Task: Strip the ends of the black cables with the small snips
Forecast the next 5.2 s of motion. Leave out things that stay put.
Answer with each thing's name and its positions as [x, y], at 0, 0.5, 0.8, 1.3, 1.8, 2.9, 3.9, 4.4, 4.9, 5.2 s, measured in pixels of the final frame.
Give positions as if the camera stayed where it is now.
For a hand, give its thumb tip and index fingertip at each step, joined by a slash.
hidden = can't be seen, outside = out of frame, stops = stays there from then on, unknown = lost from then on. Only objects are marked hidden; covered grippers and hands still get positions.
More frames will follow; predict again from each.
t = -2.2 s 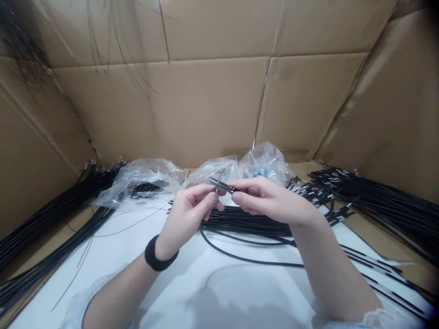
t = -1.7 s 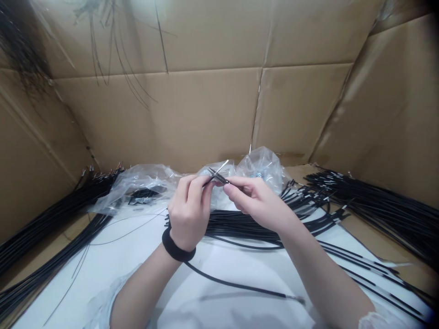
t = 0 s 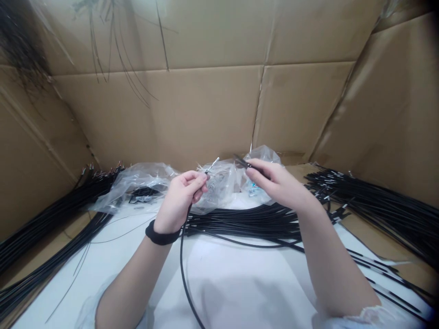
small black snips: [250, 166] [229, 181] [224, 184] [218, 185] [218, 181] [219, 176] [218, 183] [221, 180] [228, 166] [230, 162]
black cable: [182, 256] [186, 253] [182, 256] [184, 257] [186, 260] [190, 258] [181, 258] [183, 256] [183, 264] [186, 269]
left hand: [209, 175]/[210, 182] [210, 182]/[211, 187] [208, 186]/[206, 194] [206, 189]/[204, 196] [207, 195]/[206, 194] [208, 189]/[207, 189] [203, 185]/[203, 188] [204, 184]/[205, 188] [208, 180]/[207, 181] [215, 182]/[212, 187]
right hand: [243, 172]/[237, 175] [224, 185]/[230, 185] [222, 188]/[230, 189] [215, 188]/[224, 189] [213, 189]/[221, 187] [215, 181]/[223, 185] [214, 184]/[221, 187] [219, 182]/[225, 187] [216, 171]/[218, 173] [217, 169]/[221, 172]

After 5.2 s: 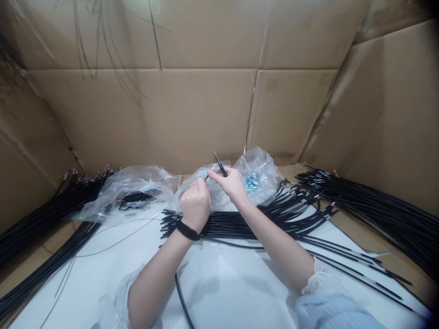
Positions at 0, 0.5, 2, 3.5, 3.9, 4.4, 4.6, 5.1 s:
small black snips: [220, 164] [222, 165] [227, 167] [210, 173] [213, 178] [211, 184] [210, 185] [207, 190]
black cable: [176, 278] [178, 278] [178, 253] [162, 257] [161, 260] [163, 262] [164, 262] [167, 264]
left hand: [205, 185]/[203, 190] [206, 185]/[204, 188] [215, 186]/[213, 192] [200, 186]/[203, 191] [193, 188]/[195, 193] [195, 193]/[197, 198] [196, 193]/[198, 199] [197, 195]/[199, 201]
right hand: [208, 172]/[211, 174] [212, 175]/[214, 176] [219, 178]/[214, 178] [206, 176]/[205, 181] [208, 179]/[218, 188] [206, 186]/[215, 192] [204, 186]/[211, 192] [203, 190]/[208, 194]

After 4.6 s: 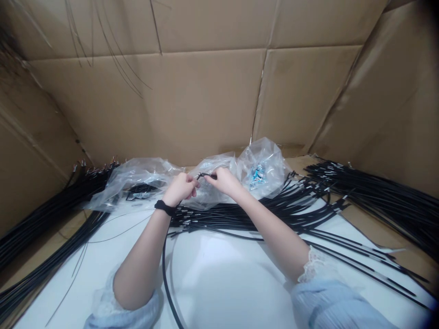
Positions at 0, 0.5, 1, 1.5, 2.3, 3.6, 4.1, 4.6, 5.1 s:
small black snips: [211, 175] [209, 181] [213, 177] [211, 174] [222, 161] [214, 175] [218, 165] [227, 149] [229, 145]
black cable: [164, 251] [167, 253] [168, 250] [166, 248] [168, 255] [201, 179] [201, 178] [168, 252] [171, 255]
left hand: [197, 184]/[199, 190] [198, 186]/[200, 192] [200, 183]/[203, 190] [201, 183]/[202, 187] [190, 172]/[191, 173] [200, 183]/[200, 191] [201, 184]/[199, 187] [204, 170]/[205, 176] [213, 169]/[217, 177]
right hand: [205, 177]/[213, 184] [205, 181]/[210, 185] [209, 178]/[216, 182] [211, 179]/[216, 178] [216, 165]/[222, 166] [210, 178]/[219, 183] [212, 166]/[221, 175] [216, 153]/[215, 155] [215, 153]/[216, 154]

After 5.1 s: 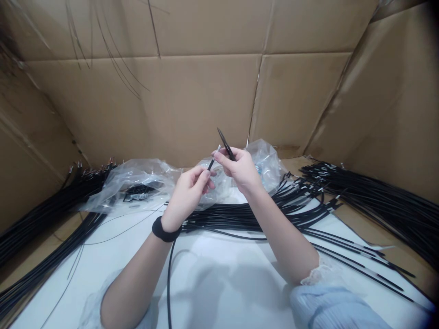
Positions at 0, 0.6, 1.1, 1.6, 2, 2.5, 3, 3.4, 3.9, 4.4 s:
small black snips: [227, 146] [232, 144] [231, 146] [232, 145] [226, 147] [256, 151] [258, 162] [265, 146] [252, 143] [249, 148]
black cable: [171, 254] [152, 228] [165, 215] [185, 243] [169, 268] [194, 212] [216, 173] [210, 169] [194, 242] [191, 244]
left hand: [211, 170]/[215, 177] [204, 175]/[203, 171] [204, 173]/[202, 165] [214, 170]/[218, 181] [211, 174]/[211, 175] [219, 178]/[208, 183] [219, 181]/[212, 185] [215, 175]/[211, 181] [218, 179]/[218, 193] [214, 174]/[216, 187]
right hand: [214, 154]/[214, 155] [217, 153]/[219, 156] [217, 154]/[218, 161] [217, 154]/[218, 158] [213, 157]/[216, 161] [249, 158]/[253, 162] [257, 169]/[259, 168] [260, 150]/[258, 152] [222, 159]/[221, 160] [222, 155]/[224, 158]

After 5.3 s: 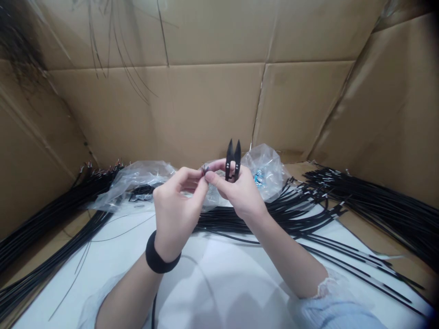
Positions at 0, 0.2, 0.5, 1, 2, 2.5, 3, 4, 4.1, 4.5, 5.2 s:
small black snips: [233, 162] [229, 161] [227, 161] [238, 175] [220, 174] [236, 152] [219, 168] [208, 162] [210, 164] [208, 167] [212, 167]
black cable: [155, 302] [188, 237] [195, 229] [190, 244] [171, 251] [202, 174] [200, 170] [193, 173] [192, 173] [191, 173] [180, 256]
left hand: [210, 180]/[206, 179] [212, 180]/[207, 186] [205, 180]/[200, 179] [204, 173]/[210, 178] [209, 179]/[206, 186] [205, 178]/[205, 179] [201, 175]/[200, 178] [198, 175]/[197, 173] [198, 174]/[197, 173] [196, 174]/[194, 173] [194, 165]/[197, 169]
right hand: [205, 175]/[205, 172] [204, 173]/[206, 175] [205, 170]/[210, 176] [213, 170]/[215, 168] [219, 172]/[212, 166] [221, 156]/[223, 162] [214, 170]/[222, 179] [209, 163]/[199, 176] [213, 160]/[200, 174] [204, 171]/[199, 172] [206, 171]/[204, 172]

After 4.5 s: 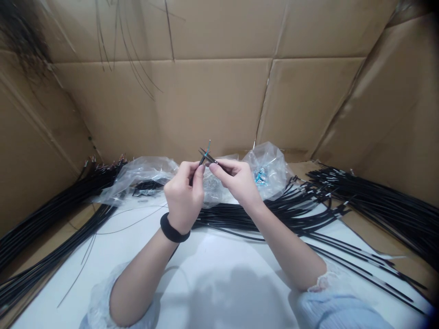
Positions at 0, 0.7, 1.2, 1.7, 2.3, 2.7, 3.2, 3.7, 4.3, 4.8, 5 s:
small black snips: [215, 163] [219, 163] [219, 162] [232, 151] [241, 147] [238, 152] [241, 152] [242, 151] [243, 150] [278, 133] [266, 155]
black cable: [198, 168] [187, 249] [169, 260] [183, 237] [190, 237] [187, 239] [189, 239] [192, 239] [184, 241] [179, 252] [189, 234]
left hand: [203, 169]/[201, 168] [201, 161]/[203, 165] [207, 165]/[204, 161] [212, 164]/[218, 172] [222, 171]/[225, 181] [222, 173]/[224, 183] [223, 173]/[226, 185] [220, 173]/[224, 189] [219, 171]/[222, 181] [213, 176]/[209, 179] [204, 167]/[202, 160]
right hand: [210, 167]/[205, 168] [212, 166]/[209, 168] [213, 165]/[211, 169] [229, 154]/[234, 167] [224, 161]/[220, 156] [222, 166]/[224, 165] [227, 165]/[227, 167] [223, 165]/[225, 169] [220, 164]/[225, 169] [256, 145]/[261, 148] [261, 166]/[263, 168]

